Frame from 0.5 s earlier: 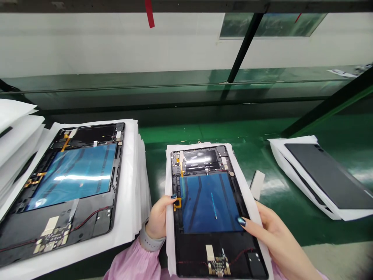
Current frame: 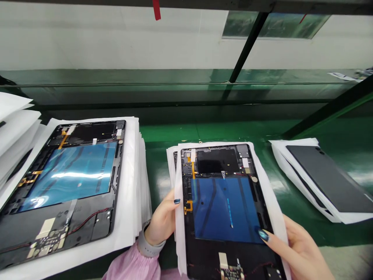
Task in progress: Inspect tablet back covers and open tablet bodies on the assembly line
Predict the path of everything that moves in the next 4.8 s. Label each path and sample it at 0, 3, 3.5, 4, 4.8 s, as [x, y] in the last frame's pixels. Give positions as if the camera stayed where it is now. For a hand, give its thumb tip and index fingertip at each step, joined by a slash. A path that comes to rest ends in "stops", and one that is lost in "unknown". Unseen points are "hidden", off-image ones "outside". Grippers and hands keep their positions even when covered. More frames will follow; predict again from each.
black tablet housing on white foam sheet: [224, 212] [227, 230] [225, 232] stops
left hand: [181, 200]/[189, 191] [172, 205]/[180, 189] [172, 204]/[179, 187] [174, 200]/[182, 185] [178, 196]/[184, 184]

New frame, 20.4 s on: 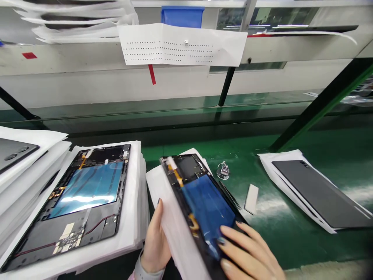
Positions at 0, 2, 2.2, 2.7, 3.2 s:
black tablet housing on white foam sheet: [205, 208] [189, 213] [189, 215] [193, 216] [204, 216]

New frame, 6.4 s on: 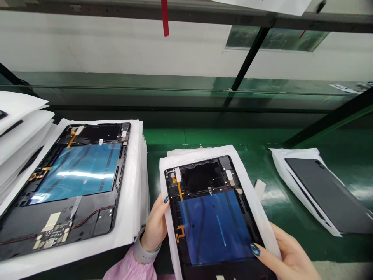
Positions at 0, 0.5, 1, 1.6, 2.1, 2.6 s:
black tablet housing on white foam sheet: [213, 224] [210, 214] [206, 195] [201, 192] stops
left hand: [170, 195]/[179, 198] [168, 188]/[171, 178] [174, 184]/[171, 166] [176, 185]/[170, 167] [181, 221]/[177, 192] [186, 240]/[177, 199]
right hand: [250, 238]/[244, 220] [238, 220]/[228, 208] [230, 198]/[223, 192] [224, 193]/[219, 183] [228, 192]/[225, 184] [231, 196]/[226, 188]

